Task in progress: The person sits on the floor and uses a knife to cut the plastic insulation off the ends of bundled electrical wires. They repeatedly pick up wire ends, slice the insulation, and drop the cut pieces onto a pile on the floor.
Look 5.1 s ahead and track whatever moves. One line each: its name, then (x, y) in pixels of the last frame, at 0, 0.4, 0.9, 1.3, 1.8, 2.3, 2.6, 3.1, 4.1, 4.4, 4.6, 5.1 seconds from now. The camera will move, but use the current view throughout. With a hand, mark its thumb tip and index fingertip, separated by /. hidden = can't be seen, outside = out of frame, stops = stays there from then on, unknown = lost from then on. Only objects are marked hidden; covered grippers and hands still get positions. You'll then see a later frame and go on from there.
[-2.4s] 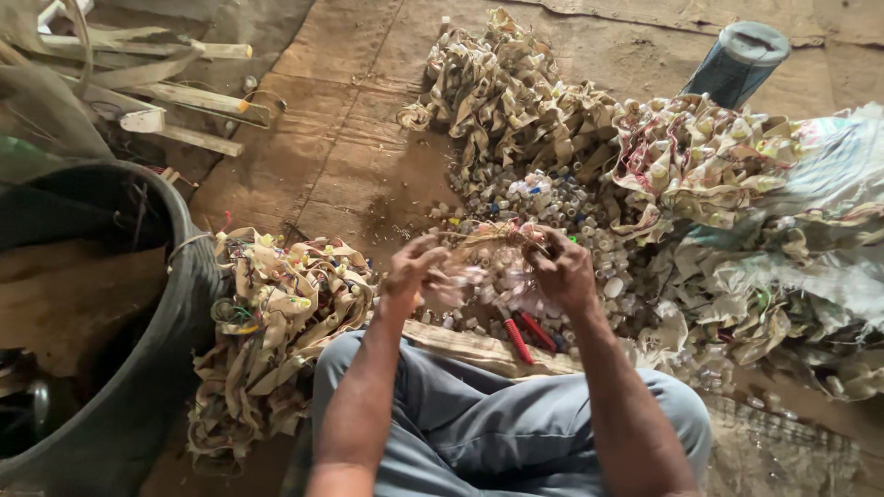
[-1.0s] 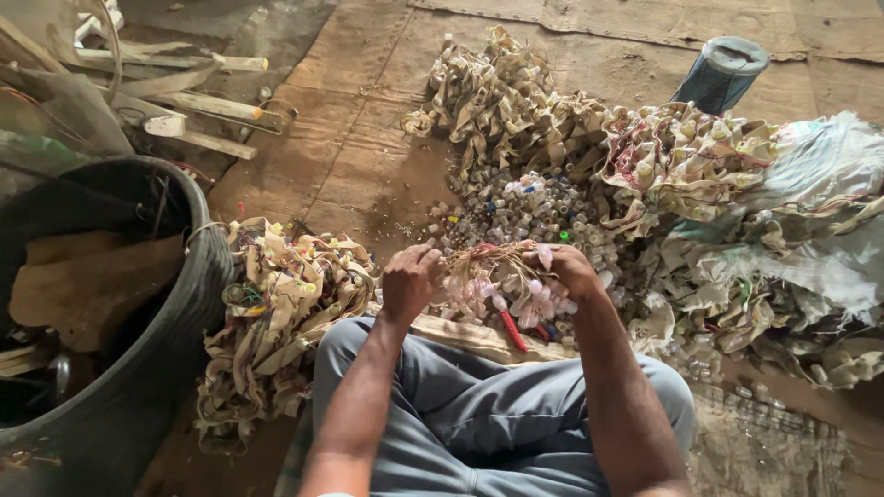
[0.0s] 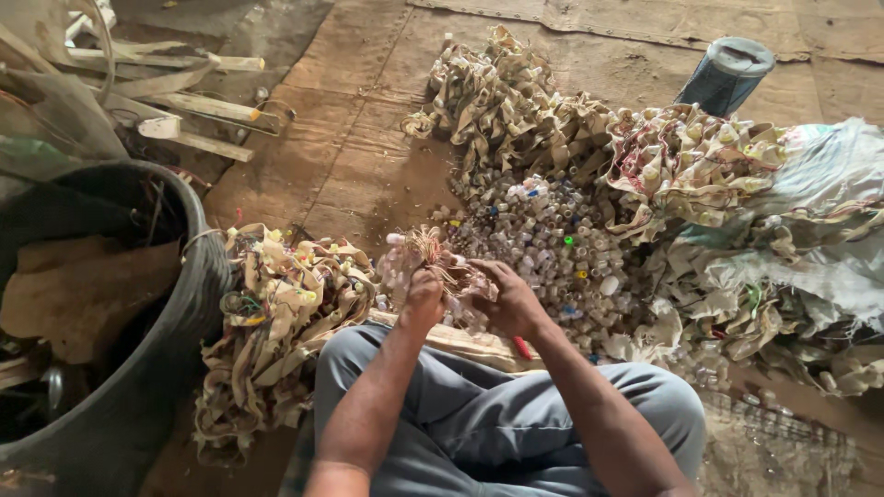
bundle of wires with small pink bulbs: (434, 273) (442, 242) (441, 255) (441, 254) (446, 253) (448, 252) (449, 253) (445, 250) (451, 255) (445, 252) (446, 256) (448, 263)
red-handled cutting pliers: (521, 342) (521, 342) (521, 342) (521, 342) (521, 342) (521, 342) (521, 342) (521, 342) (521, 342) (521, 342) (521, 342) (507, 312)
left hand: (445, 297)/(443, 274) (423, 242)/(435, 237) (442, 272)/(450, 265) (450, 260)/(447, 261) (454, 266)/(463, 259) (460, 269)/(465, 274) (463, 267)/(466, 268) (459, 269)/(462, 251) (458, 268)/(458, 278) (459, 267)/(460, 246) (464, 271)/(471, 271) (454, 269)/(456, 270)
right hand: (472, 298)/(476, 258) (478, 297)/(484, 262) (471, 290)/(473, 271) (459, 270)/(457, 272) (474, 265)/(469, 259) (481, 266)/(474, 261) (514, 249)/(517, 228) (477, 262)/(474, 263) (483, 266)/(481, 269) (482, 265)/(477, 262) (479, 266)/(477, 260) (506, 329)/(523, 320)

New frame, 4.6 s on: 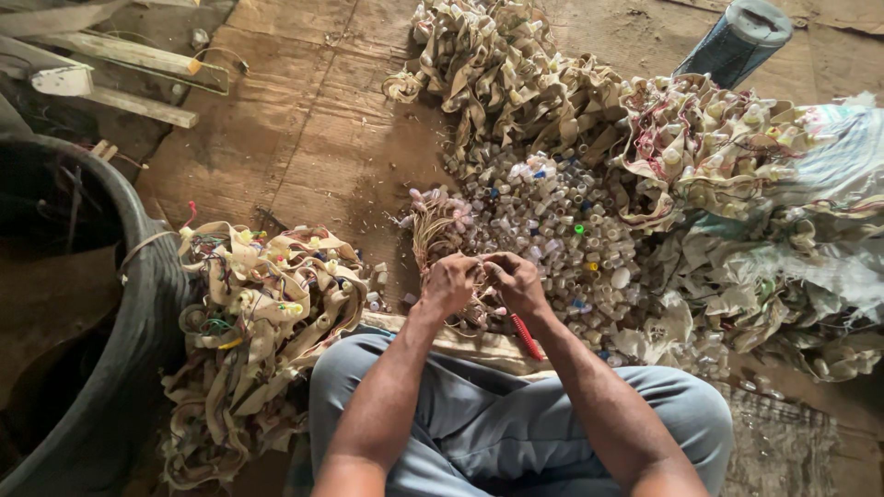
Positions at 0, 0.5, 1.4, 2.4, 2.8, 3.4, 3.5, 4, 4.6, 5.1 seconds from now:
red-handled cutting pliers: (522, 326) (515, 315) (500, 300) (495, 291) (519, 278) (522, 309) (521, 320) stops
left hand: (469, 269)/(477, 268) (455, 263)/(457, 264) (451, 247)/(454, 245) (455, 249)/(457, 245) (455, 248)/(459, 243) (488, 272)/(490, 268) stops
right hand: (489, 265)/(485, 257) (513, 330)/(530, 319) (502, 315)/(498, 311) (491, 301)/(501, 303) (506, 288)/(506, 290) (512, 310)/(523, 315) (507, 286)/(518, 284) (510, 280)/(503, 275) (508, 278)/(504, 267) (534, 264)/(542, 248)

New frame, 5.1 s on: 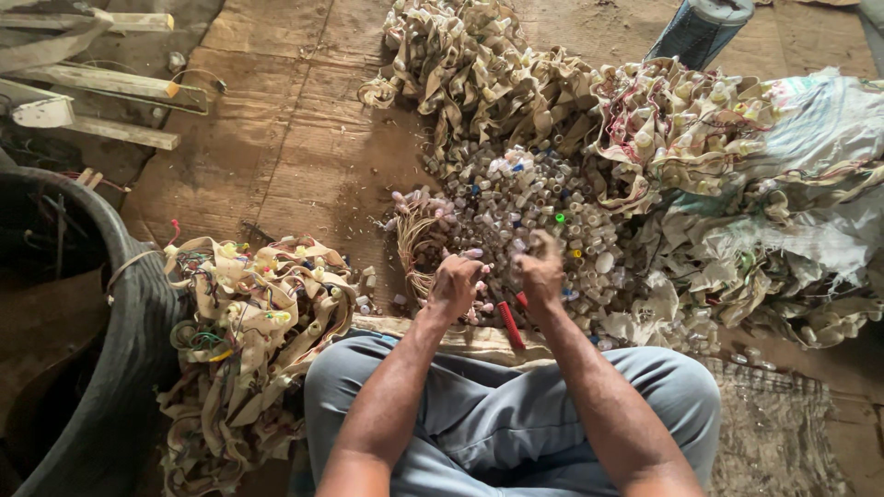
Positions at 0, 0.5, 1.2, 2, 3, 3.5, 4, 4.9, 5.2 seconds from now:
red-handled cutting pliers: (510, 306) (510, 306) (510, 306) (504, 293) (499, 283) (497, 285) (512, 269) (497, 324) (508, 321)
left hand: (479, 269)/(481, 266) (488, 279)/(487, 260) (483, 277)/(483, 274) (460, 260)/(464, 248) (450, 258)/(447, 254) (449, 258)/(447, 254) (455, 254)/(446, 248) (455, 256)/(455, 257) (469, 275)/(473, 267)
right hand: (518, 257)/(525, 240) (496, 260)/(488, 272) (498, 262)/(493, 276) (503, 312)/(511, 316) (517, 303)/(512, 294) (496, 301)/(505, 297) (501, 278)/(506, 282) (494, 307)/(504, 304) (498, 255)/(489, 258)

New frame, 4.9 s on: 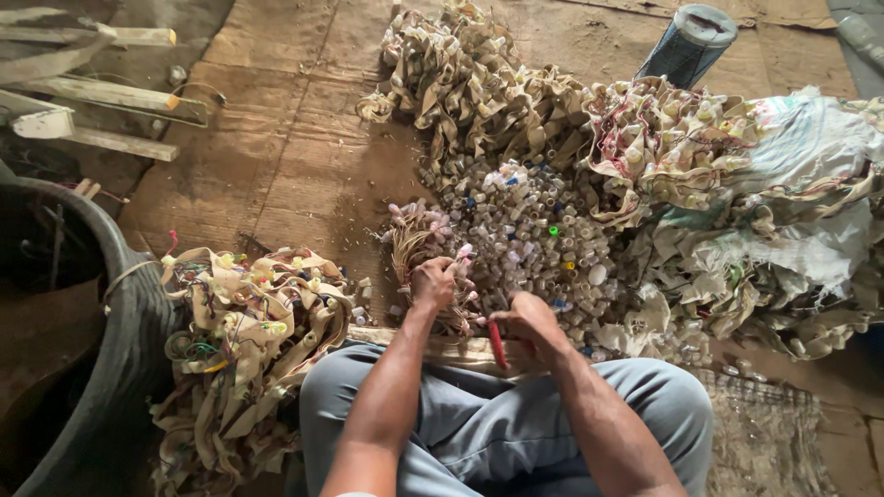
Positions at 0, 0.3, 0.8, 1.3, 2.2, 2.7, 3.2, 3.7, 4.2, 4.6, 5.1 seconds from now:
bundle of wires with small pink bulbs: (432, 262) (446, 265) (454, 270) (460, 278) (420, 277) (432, 274) (453, 263) (439, 270) (434, 268) stops
red-handled cutting pliers: (497, 331) (508, 328) (508, 328) (508, 328) (508, 328) (508, 328) (508, 328) (502, 307) (513, 265) (488, 303) (483, 301)
left hand: (454, 265)/(454, 266) (468, 283)/(472, 275) (479, 294)/(478, 294) (484, 298)/(483, 293) (462, 281)/(467, 276) (465, 274)/(462, 272) (485, 270)/(487, 276) (458, 267)/(455, 269) (456, 256)/(451, 260) (445, 253)/(443, 253) (448, 260)/(449, 262)
right hand: (494, 314)/(504, 312) (496, 263)/(487, 266) (487, 285)/(483, 282) (487, 283)/(484, 294) (496, 258)/(486, 251) (476, 264)/(479, 276) (512, 279)/(510, 279) (507, 319)/(508, 322) (512, 300)/(511, 303) (494, 338)/(492, 322) (492, 332)/(491, 323)

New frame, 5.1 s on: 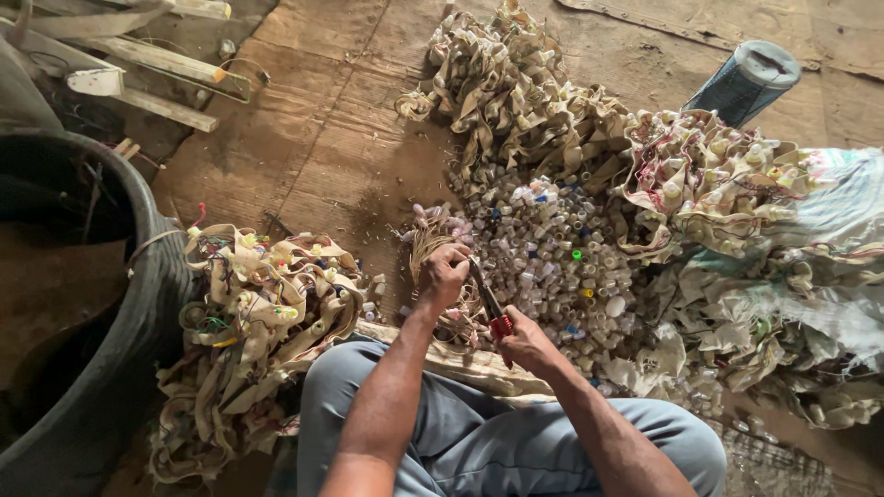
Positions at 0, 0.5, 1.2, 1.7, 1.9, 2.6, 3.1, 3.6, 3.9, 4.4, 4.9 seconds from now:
red-handled cutting pliers: (493, 308) (494, 298) (512, 330) (516, 342) stops
left hand: (464, 263)/(464, 265) (463, 257)/(465, 254) (451, 281)/(449, 285) (453, 259)/(453, 265) (458, 263)/(457, 253) (475, 277)/(483, 271) (485, 277)/(487, 275) (480, 274)/(486, 273) (478, 282)/(484, 276) (485, 285)/(485, 282) (469, 280)/(486, 273)
right hand: (497, 340)/(497, 331) (483, 315)/(493, 333) (506, 339)/(513, 348) (501, 300)/(506, 291) (486, 288)/(489, 281) (491, 275)/(489, 270) (513, 270)/(510, 271) (500, 274)/(497, 274) (497, 276)/(492, 282) (499, 276)/(495, 286) (519, 303)/(524, 303)

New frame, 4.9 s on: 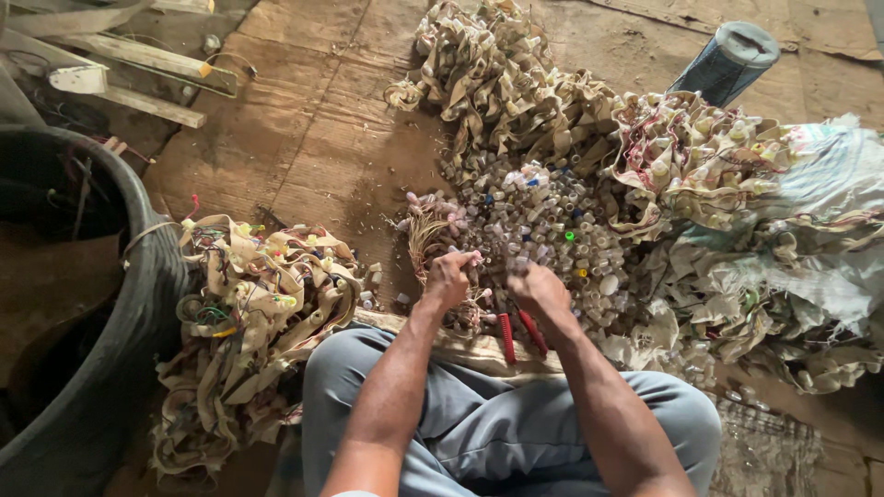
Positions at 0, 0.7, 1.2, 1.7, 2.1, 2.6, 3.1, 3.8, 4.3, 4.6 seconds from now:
red-handled cutting pliers: (514, 319) (511, 282) (500, 285) (500, 289) (497, 284) (509, 291) (514, 325) stops
left hand: (462, 262)/(479, 256) (453, 247)/(453, 238) (454, 243)/(455, 236) (457, 249)/(456, 242) (458, 248)/(457, 242) (452, 249)/(454, 250) (462, 267)/(454, 259) (476, 262)/(483, 251) (485, 281)/(487, 270) (481, 278)/(488, 269)
right hand: (512, 283)/(517, 283) (508, 303)/(502, 297) (515, 314)/(495, 298) (505, 301)/(514, 295) (487, 294)/(490, 310) (505, 302)/(505, 307) (512, 300)/(530, 289) (503, 259)/(495, 264) (494, 275)/(489, 264) (494, 272)/(492, 265)

